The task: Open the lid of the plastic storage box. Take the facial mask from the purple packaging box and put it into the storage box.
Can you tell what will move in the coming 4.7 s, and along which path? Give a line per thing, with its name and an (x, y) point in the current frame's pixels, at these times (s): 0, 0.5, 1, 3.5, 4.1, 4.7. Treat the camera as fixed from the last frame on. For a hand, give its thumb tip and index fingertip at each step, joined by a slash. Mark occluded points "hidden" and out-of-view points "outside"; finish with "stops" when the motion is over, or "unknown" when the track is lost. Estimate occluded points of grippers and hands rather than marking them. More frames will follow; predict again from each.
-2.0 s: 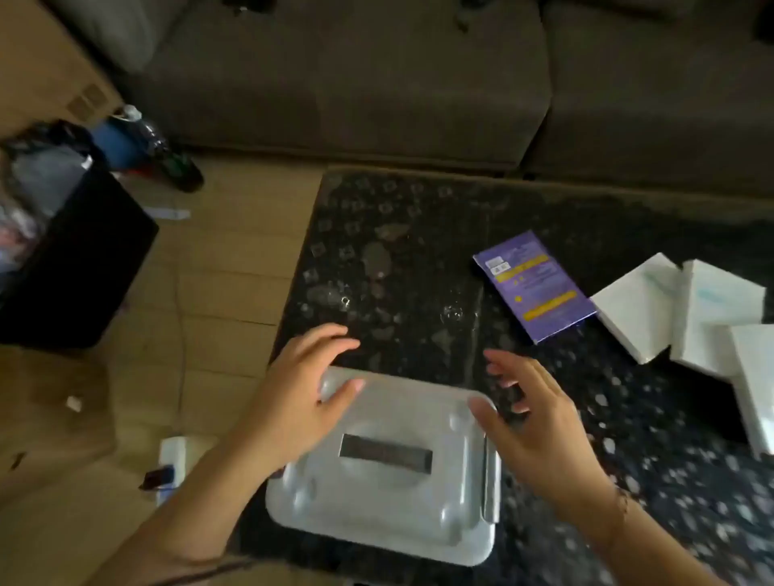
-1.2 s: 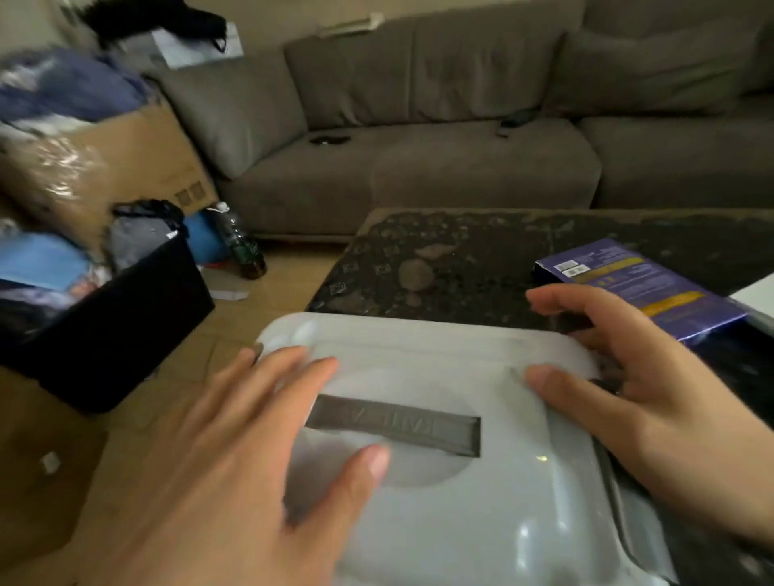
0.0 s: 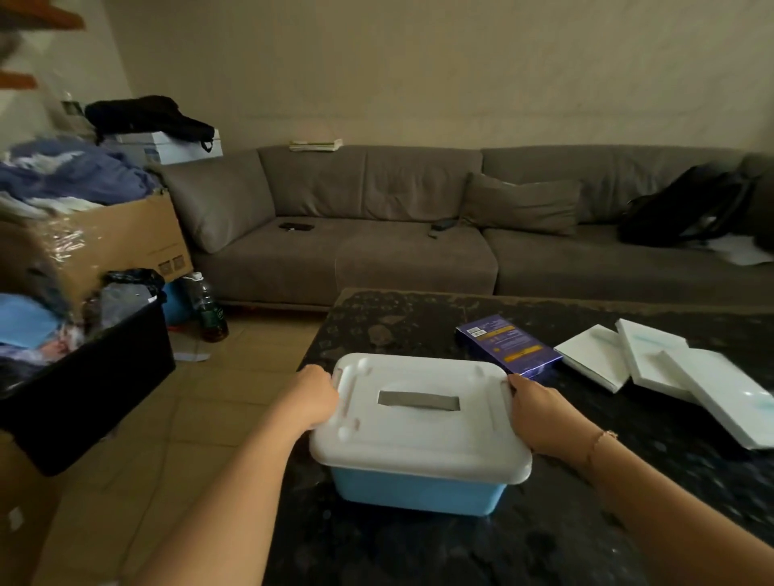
white plastic lid with grey handle: (420, 413) (420, 412) (422, 391) (407, 341) stops
purple packaging box: (508, 344) (508, 344) (508, 344) (506, 344) (616, 464) (610, 526)
left hand: (327, 378)/(327, 394) (328, 376)/(335, 378) (327, 361)/(327, 384) (471, 404)/(455, 421) (669, 489)/(666, 454) (640, 495)/(601, 433)
right hand: (505, 396)/(498, 387) (514, 394)/(517, 422) (518, 372)/(538, 416) (503, 372)/(504, 350) (696, 551)/(668, 512) (717, 527)/(710, 487)

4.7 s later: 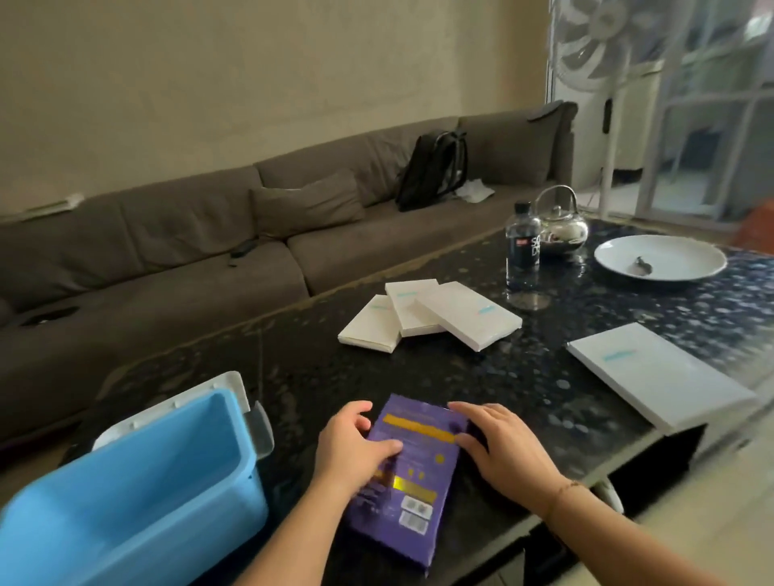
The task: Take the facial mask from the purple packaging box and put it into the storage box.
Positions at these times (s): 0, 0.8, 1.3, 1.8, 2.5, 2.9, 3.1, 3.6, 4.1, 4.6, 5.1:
purple packaging box: (408, 476) (366, 465) (358, 445) (351, 453) (341, 462) (345, 465) (346, 464) (346, 463) (350, 447) (349, 453) (355, 458)
left hand: (404, 441)/(370, 401) (358, 474)/(362, 443) (352, 445)/(360, 412) (347, 445)/(355, 419) (334, 452)/(345, 426) (340, 445)/(347, 416) (340, 443)/(349, 414) (341, 444)/(348, 419) (332, 414)/(290, 364) (318, 388)/(314, 387) (325, 381)/(311, 389)
right hand: (453, 435)/(445, 403) (372, 413)/(375, 387) (369, 388)/(377, 387) (373, 383)/(372, 387) (369, 394)/(365, 392) (369, 411)/(372, 415) (372, 406)/(373, 414) (370, 389)/(371, 401) (373, 420)/(362, 380) (367, 424)/(354, 386) (369, 423)/(358, 386)

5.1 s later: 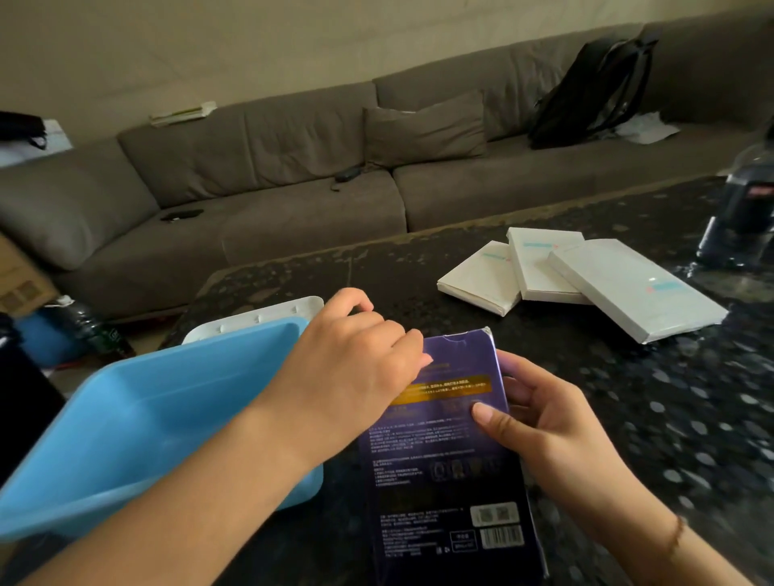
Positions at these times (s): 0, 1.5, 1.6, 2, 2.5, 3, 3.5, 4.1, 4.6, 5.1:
purple packaging box: (447, 457) (447, 464) (448, 465) (437, 448) (431, 461) (436, 497) (436, 517) (436, 513) (432, 517) (491, 472)
left hand: (424, 339)/(402, 344) (426, 346)/(405, 352) (431, 348)/(409, 349) (391, 292)/(397, 316) (356, 294)/(376, 318) (428, 471)/(388, 325) (325, 439)/(366, 450) (296, 439)/(366, 422) (377, 472)/(373, 403) (460, 370)/(427, 316)
right hand: (473, 410)/(465, 355) (470, 414)/(467, 354) (472, 416)/(467, 356) (471, 417)/(463, 348) (487, 415)/(470, 364) (496, 385)/(483, 381) (488, 322)/(501, 333) (554, 433)/(600, 434) (456, 447)/(451, 440) (643, 110)/(591, 100)

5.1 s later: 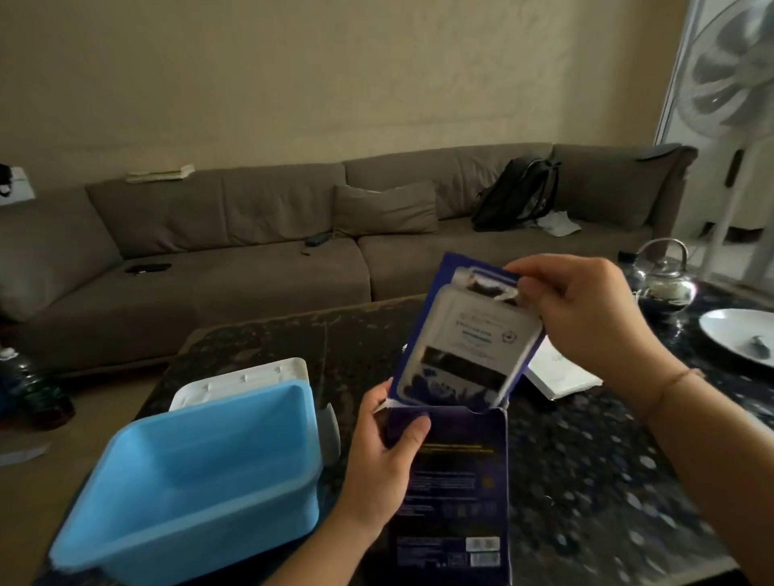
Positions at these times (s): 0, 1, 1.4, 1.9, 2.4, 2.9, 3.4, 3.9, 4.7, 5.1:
purple packaging box: (450, 489) (412, 506) (412, 506) (412, 506) (412, 506) (412, 506) (432, 500) (440, 492) (447, 499) (456, 489)
blue and silver facial mask sachet: (469, 341) (342, 415) (226, 384) (269, 459) (268, 496) (258, 515) (219, 520) stops
left hand: (430, 420)/(407, 383) (245, 348)/(268, 350) (83, 376)/(106, 363) (145, 464)/(145, 454) (115, 474)/(155, 441) (107, 487)/(141, 456) (405, 561)/(405, 568) (417, 452)/(371, 402) (391, 470)/(404, 448) (389, 413)/(407, 404)
right hand: (522, 280)/(497, 274) (308, 323)/(294, 292) (237, 396)/(232, 380) (262, 428)/(254, 401) (271, 468)/(276, 466) (256, 523)/(263, 525) (416, 437)/(408, 434) (461, 420)/(455, 421) (453, 422)/(445, 423) (483, 322)/(479, 330)

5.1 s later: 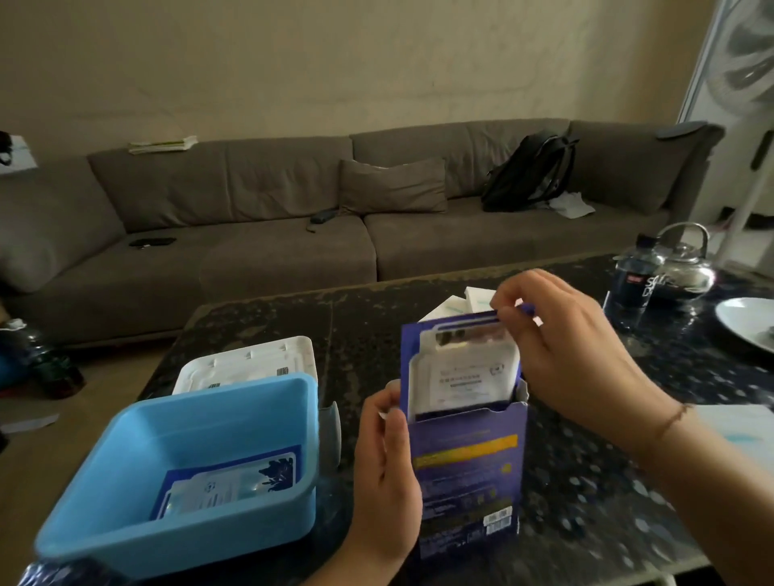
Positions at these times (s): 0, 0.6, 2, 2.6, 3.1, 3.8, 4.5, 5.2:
purple packaging box: (467, 474) (464, 521) (438, 521) (438, 521) (438, 521) (438, 521) (468, 539) (425, 491)
blue and silver facial mask sachet: (464, 369) (480, 342) (265, 436) (281, 476) (280, 481) (225, 486) stops
left hand: (401, 397)/(418, 387) (416, 434)/(419, 402) (115, 388)/(123, 372) (151, 486)/(208, 495) (166, 509)/(199, 508) (328, 420)/(339, 419) outside/(488, 566) (457, 576)/(437, 458)
right hand: (502, 305)/(498, 314) (525, 255)/(519, 265) (230, 398)/(224, 373) (262, 456)/(269, 436) (275, 479)/(284, 478) (402, 378)/(391, 381) (476, 463)/(470, 467) (496, 475)/(494, 487)

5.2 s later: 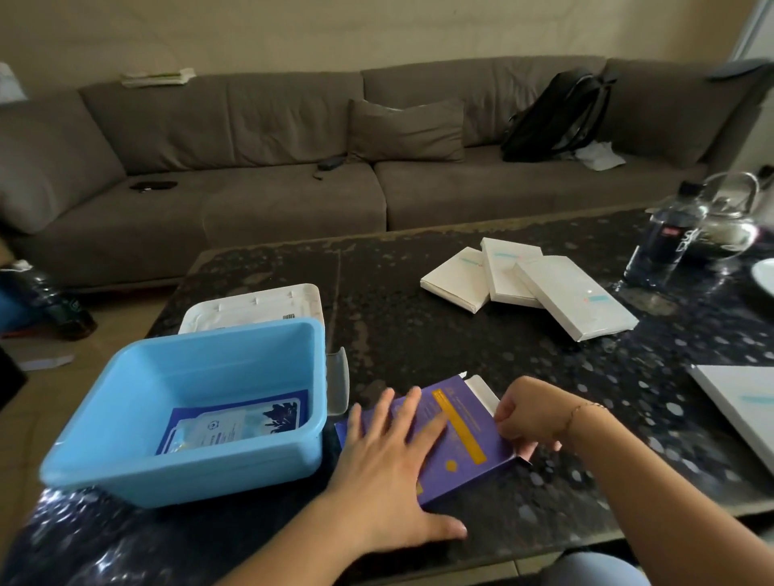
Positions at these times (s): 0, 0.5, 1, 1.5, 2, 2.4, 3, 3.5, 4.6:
purple packaging box: (433, 439) (445, 418) (459, 362) (462, 350) (465, 367) (451, 487) (446, 476) stops
blue and silver facial mask sachet: hidden hidden hidden (466, 292) (502, 304) (511, 356) (490, 396) (289, 327) (226, 425)
left hand: (464, 519)/(447, 407) (460, 491)/(425, 380) (495, 389)/(403, 315) (450, 344)/(428, 318) (439, 373)/(431, 349) (413, 427)/(426, 437) (392, 387)/(429, 386) (258, 304)/(281, 286) (147, 381)/(169, 382)
right hand: (507, 427)/(504, 438) (506, 409)/(483, 411) (489, 312)/(471, 319) (506, 269)/(497, 271) (557, 256)/(566, 247) (567, 249)/(571, 242) (510, 278)/(510, 271) (313, 332)/(316, 313) (270, 377)/(258, 379)

